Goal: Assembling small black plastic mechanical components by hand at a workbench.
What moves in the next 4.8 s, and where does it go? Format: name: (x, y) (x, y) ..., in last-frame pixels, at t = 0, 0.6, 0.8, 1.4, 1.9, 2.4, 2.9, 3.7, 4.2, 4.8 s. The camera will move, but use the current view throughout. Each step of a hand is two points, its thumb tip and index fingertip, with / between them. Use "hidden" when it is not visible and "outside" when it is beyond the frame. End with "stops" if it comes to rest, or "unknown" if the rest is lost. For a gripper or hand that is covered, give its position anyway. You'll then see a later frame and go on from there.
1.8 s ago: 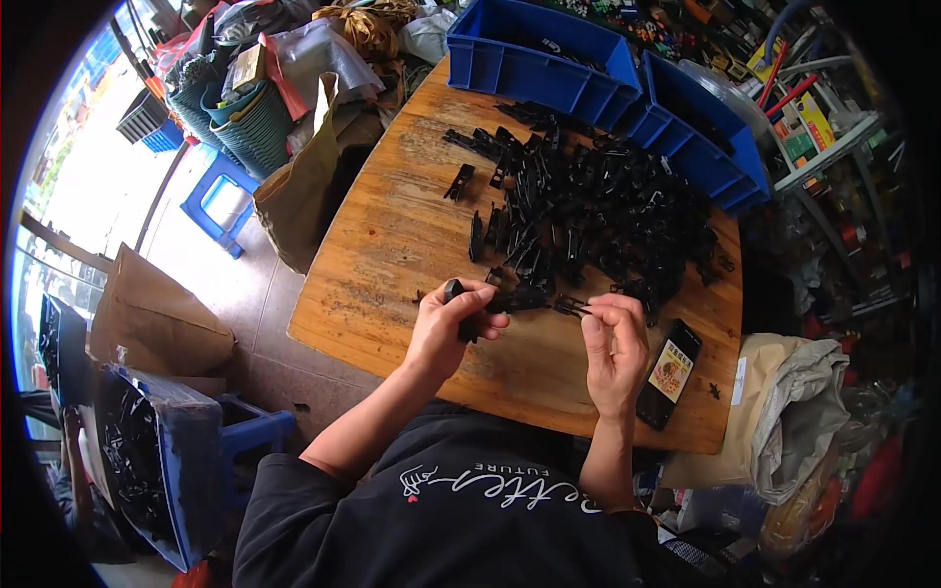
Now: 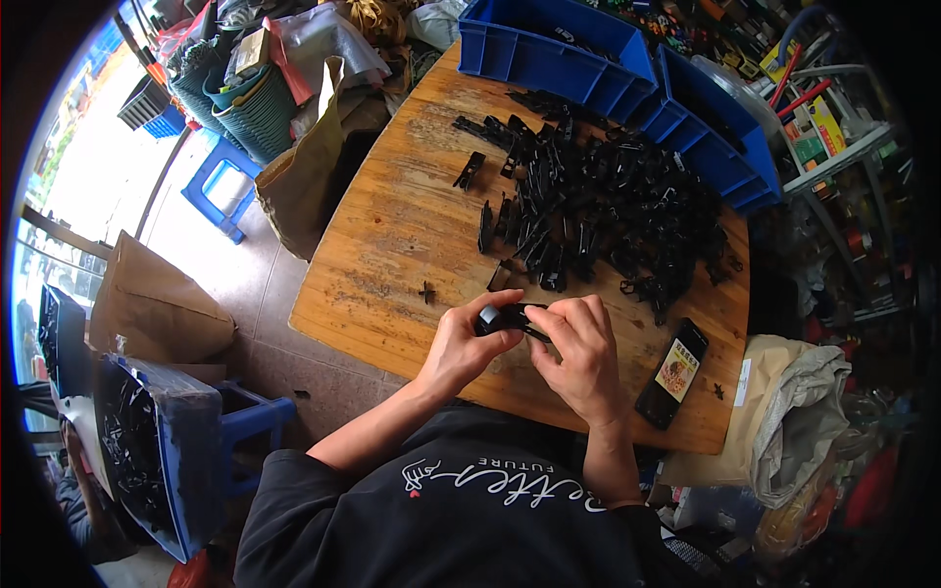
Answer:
bunch of black plastic assemblies: (484, 323) (461, 252) (453, 136) (411, 265) (450, 335) (484, 342) (492, 329) (513, 345) (484, 340) (485, 344)
long black forked plastic piece: (469, 171) (469, 171) (463, 171) (450, 253) (491, 302) (529, 306) (497, 297) (571, 318) (531, 301) (524, 306)
small black clip insert: hidden hidden hidden (600, 302) (564, 312) (578, 324) (595, 321) (621, 315) (601, 319) (569, 318)
left hand: (517, 333)/(518, 297) (470, 212)/(477, 206) (472, 151)/(467, 133) (440, 245)/(445, 212) (470, 308)/(471, 279) (507, 314)/(507, 290) (509, 308)/(510, 282) (537, 328)/(541, 303) (510, 316)/(508, 290) (514, 321)/(513, 298)
right hand: (539, 341)/(534, 309) (514, 358)/(522, 298) (521, 345)/(532, 316) (595, 303)/(598, 294) (572, 323)/(571, 312) (575, 329)/(587, 333) (756, 66)/(758, 20) (718, 365)/(726, 353) (606, 344)/(611, 337) (575, 324)/(586, 318)

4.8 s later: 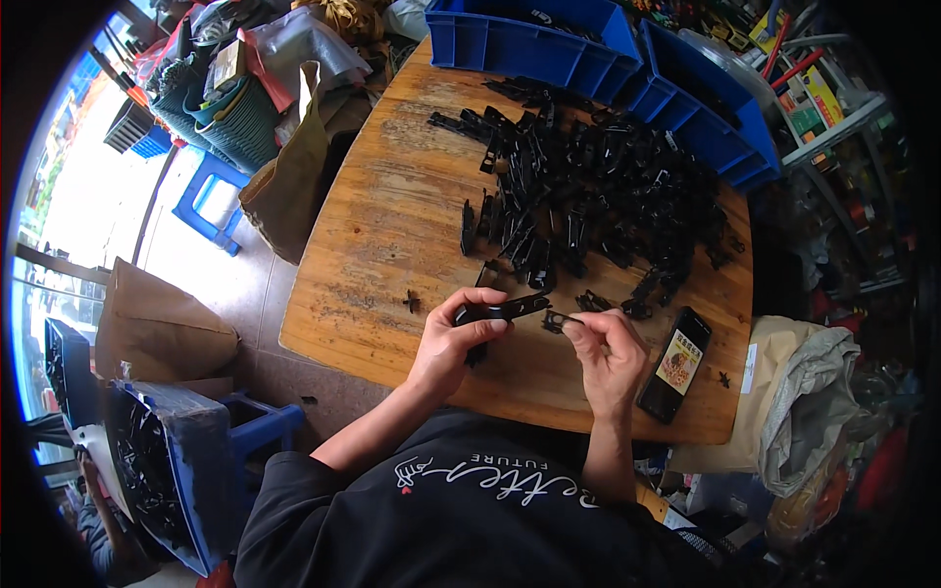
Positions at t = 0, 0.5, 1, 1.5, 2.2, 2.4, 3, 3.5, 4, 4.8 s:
bunch of black plastic assemblies: (473, 350) (470, 362) (429, 335) (447, 348) (447, 351) (443, 327) (448, 324) (452, 322) (475, 333) (460, 338)
long black forked plastic piece: (510, 309) (490, 323) (450, 285) (452, 304) (470, 310) (457, 300) hidden hidden hidden hidden
small black clip insert: (556, 320) (510, 325) hidden hidden hidden hidden hidden hidden hidden hidden
black plastic cover shell: (490, 275) (490, 275) (489, 281) (491, 303) (495, 311) hidden hidden hidden hidden hidden
long black forked plastic piece: (468, 226) (468, 226) (468, 226) (468, 226) (468, 226) (468, 226) (464, 223) (492, 290) (520, 331) (495, 297)
small black clip insert: (593, 301) (593, 301) (593, 301) (593, 301) (593, 301) (593, 301) (583, 304) (581, 295) (541, 313) hidden
left hand: (501, 324)/(499, 299) (487, 330)/(486, 308) (439, 305)/(436, 274) (459, 318)/(462, 283) (464, 308)/(457, 289) (434, 272)/(449, 272) (470, 245)/(464, 225) (479, 302)/(483, 282) (509, 343)/(518, 301) (472, 301)/(479, 278)
right hand: (564, 324)/(576, 317) (525, 302)/(538, 275) (508, 298)/(504, 289) (506, 322)/(507, 311) (499, 318)/(490, 318) (474, 347)/(482, 313) (598, 308)/(592, 281) (594, 301)/(600, 292) (539, 314)/(555, 288) (606, 273)/(612, 254)

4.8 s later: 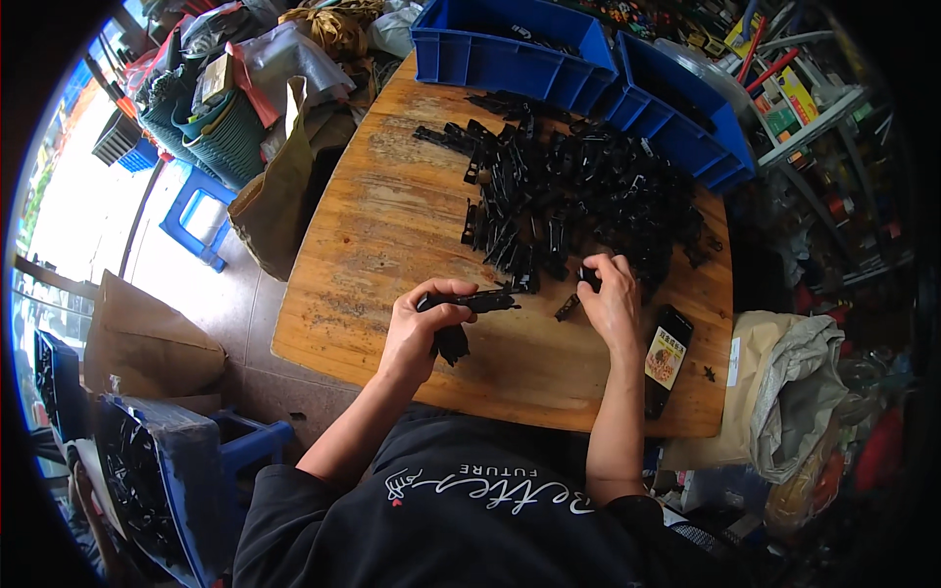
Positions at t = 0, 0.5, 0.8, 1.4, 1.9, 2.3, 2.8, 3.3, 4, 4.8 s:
bunch of black plastic assemblies: (450, 343) (466, 347) (485, 355) (474, 357) (553, 312) (633, 167) hidden hidden hidden hidden
long black forked plastic piece: (482, 301) (493, 300) (491, 314) (499, 317) hidden hidden hidden hidden hidden hidden
black plastic cover shell: (588, 276) (557, 301) (524, 311) (526, 320) hidden hidden hidden hidden hidden hidden
long black forked plastic piece: hidden hidden hidden hidden (471, 221) (471, 221) (474, 220) (492, 283) (492, 303) (483, 304)
small black clip insert: (566, 307) (566, 307) (566, 307) (566, 307) (566, 307) (566, 307) (566, 307) (576, 308) (557, 309) (518, 313)
left hand: (461, 306)/(466, 284) (475, 315)/(482, 291) (499, 325)/(503, 297) (497, 321)/(490, 296) (575, 320)/(565, 268) (476, 229)/(470, 197) (460, 248)/(468, 232) (472, 291)/(477, 279) (460, 283)/(483, 290) (459, 278)/(482, 284)
right hand: (588, 277)/(593, 259) (580, 287)/(587, 302) (533, 308)/(549, 319) (527, 325)/(516, 312) (556, 282)/(517, 256) (667, 154)/(648, 136) (651, 210)/(639, 200) (579, 316)/(580, 293) (572, 314)/(573, 304) (539, 311)/(549, 306)

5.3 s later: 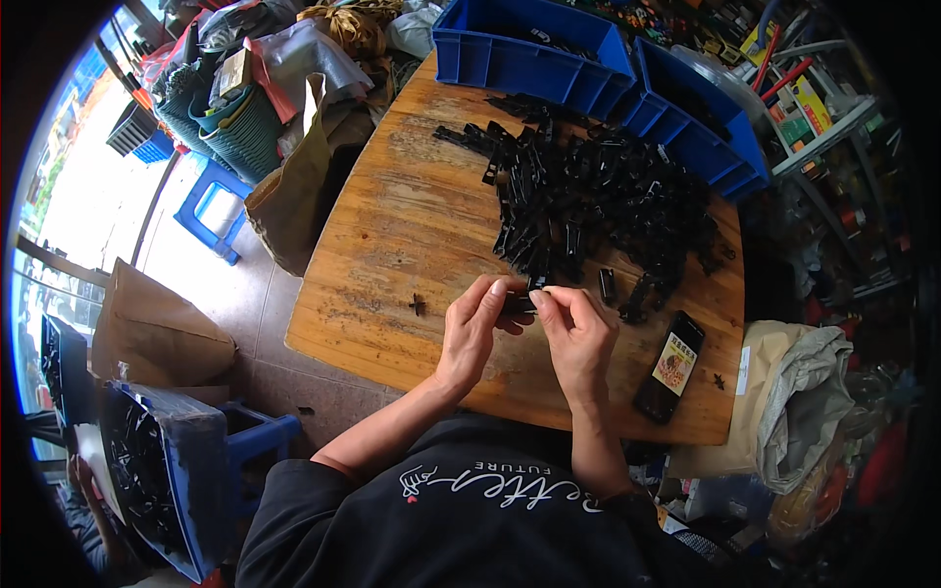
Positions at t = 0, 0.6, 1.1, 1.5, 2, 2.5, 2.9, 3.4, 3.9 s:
long black forked plastic piece: (515, 304) (514, 293) (528, 315) (516, 319) (469, 296) (479, 313) (482, 319) (477, 307) (468, 313)
black plastic cover shell: (607, 287) (604, 281) (550, 315) (532, 323) hidden hidden hidden hidden hidden
long black forked plastic piece: hidden hidden hidden hidden (574, 269) (515, 305) (516, 315) (530, 306) (522, 313)
small black clip insert: hidden hidden hidden hidden hidden (630, 311) (626, 309) (583, 318) (543, 317)
left hand: (498, 284)/(519, 286) (495, 295)/(505, 278) (518, 331)/(535, 298) (514, 314)/(513, 297) (455, 264)/(472, 268) (509, 318)/(513, 307) (508, 328)/(511, 313) (513, 323)/(521, 299) (510, 325)/(517, 298)
right hand: (539, 295)/(548, 293) (600, 286)/(610, 275) (544, 331)/(558, 299) (532, 341)/(539, 306) (571, 280)/(579, 259) (541, 323)/(545, 308) (633, 305)/(644, 314) (597, 307)/(600, 308) (567, 271)/(587, 256)

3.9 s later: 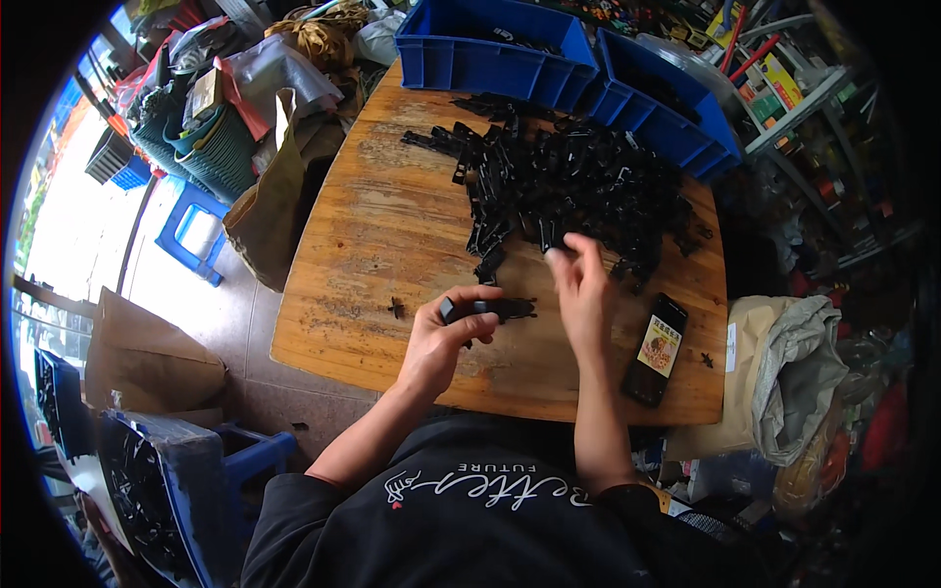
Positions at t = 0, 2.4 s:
long black forked plastic piece: (448, 310) (419, 293)
long black forked plastic piece: (503, 307) (436, 305)
left hand: (492, 320)/(497, 293) (426, 274)/(430, 271)
right hand: (546, 263)/(565, 247) (516, 239)/(512, 230)

